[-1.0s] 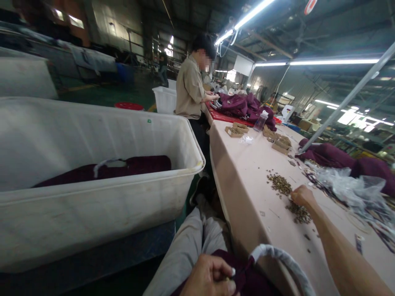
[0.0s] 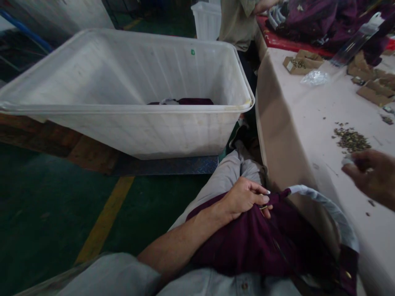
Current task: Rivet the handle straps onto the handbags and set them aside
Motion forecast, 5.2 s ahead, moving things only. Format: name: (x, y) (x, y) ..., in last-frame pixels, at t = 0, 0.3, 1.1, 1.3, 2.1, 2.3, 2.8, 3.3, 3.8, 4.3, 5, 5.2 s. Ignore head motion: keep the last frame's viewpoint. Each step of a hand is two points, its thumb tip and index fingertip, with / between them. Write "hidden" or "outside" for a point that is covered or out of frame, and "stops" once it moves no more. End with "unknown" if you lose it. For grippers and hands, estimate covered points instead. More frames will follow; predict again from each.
purple handbag with white-wrapped handle: (259, 238) (254, 240) (254, 245) (254, 246) (257, 249) (259, 249) (257, 253) (258, 250) (269, 229) (270, 225) (250, 247) (250, 250)
left hand: (275, 203)/(272, 200) (277, 202)/(274, 201) (274, 204)/(278, 200) (274, 205)/(278, 197) (275, 208)/(283, 210) (275, 208)/(282, 210) (272, 209)/(282, 215) (282, 208)/(279, 208) (279, 192)/(275, 193) (282, 190)/(277, 189) (273, 207)/(275, 205) (274, 208)/(276, 205)

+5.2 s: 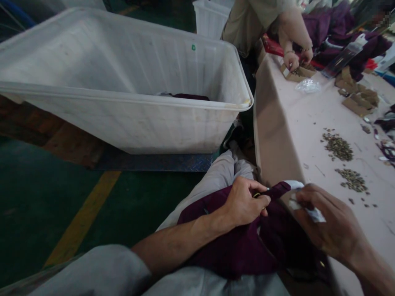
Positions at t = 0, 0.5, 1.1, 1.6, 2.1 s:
purple handbag with white-wrapped handle: (247, 243) (246, 245) (250, 250) (249, 254) (245, 245)
left hand: (271, 202)/(272, 200) (268, 205)/(274, 205) (267, 211)/(273, 211) (265, 211)/(267, 197) (268, 203)/(264, 191)
right hand: (301, 210)/(301, 206) (281, 207)/(276, 205) (289, 206)/(275, 195) (286, 210)/(272, 207) (281, 203)/(271, 201)

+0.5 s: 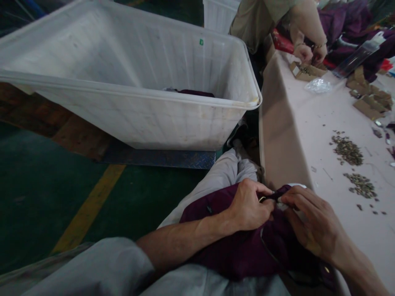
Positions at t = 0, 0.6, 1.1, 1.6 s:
purple handbag with white-wrapped handle: (250, 245) (254, 251) (254, 255) (250, 246)
left hand: (273, 205)/(279, 206) (272, 212)/(279, 213) (271, 212)/(273, 198) (274, 204)/(270, 192)
right hand: (287, 209)/(282, 206) (295, 208)/(281, 196) (292, 212)/(278, 208) (287, 204)/(277, 202)

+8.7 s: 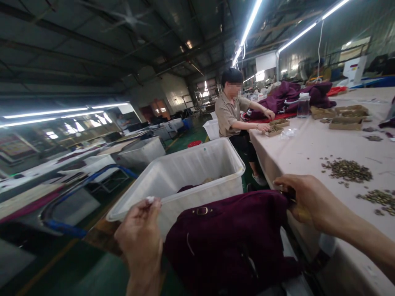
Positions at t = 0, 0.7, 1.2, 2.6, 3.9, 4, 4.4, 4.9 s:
purple handbag with white-wrapped handle: (228, 243) (246, 244) (243, 246) (250, 223) hidden hidden hidden (243, 241)
left hand: (163, 198)/(159, 198) (266, 205)/(276, 199) (269, 203)/(269, 197) (278, 213)/(278, 211) unknown
right hand: (295, 205)/(273, 188) (294, 196)/(283, 193) (294, 202)/(281, 197) (290, 215)/(283, 208) unknown

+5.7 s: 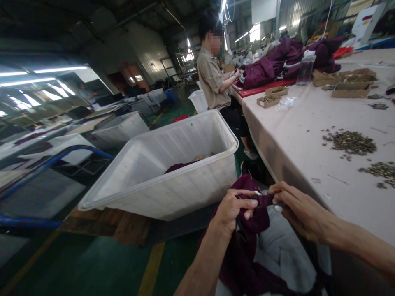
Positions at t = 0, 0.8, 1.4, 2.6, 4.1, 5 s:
purple handbag with white-wrapped handle: (244, 243) (241, 239) (229, 211) (270, 215) (265, 157) (242, 179)
left hand: (259, 204)/(259, 198) (265, 205)/(263, 199) (262, 204)/(259, 193) (344, 168)/(319, 159) (327, 145)/(319, 152) (318, 156)/(311, 159)
right hand: (284, 209)/(277, 207) (282, 204)/(279, 205) (278, 201)/(282, 204) (368, 165)/(350, 153) outside unknown

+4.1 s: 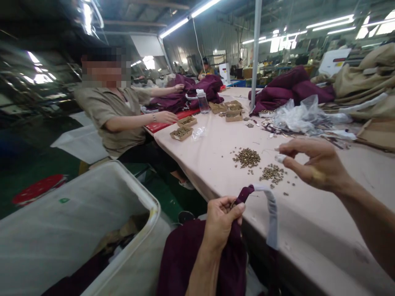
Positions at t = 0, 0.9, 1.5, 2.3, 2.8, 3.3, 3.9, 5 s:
purple handbag with white-wrapped handle: (201, 259) outside outside outside outside outside outside outside
left hand: (246, 206)/(244, 211) (246, 227)/(242, 228) (248, 229)/(246, 224) (252, 231)/(253, 235) (254, 235)/(256, 233) (251, 237)/(253, 234) (245, 240)/(238, 221) outside/(271, 291)

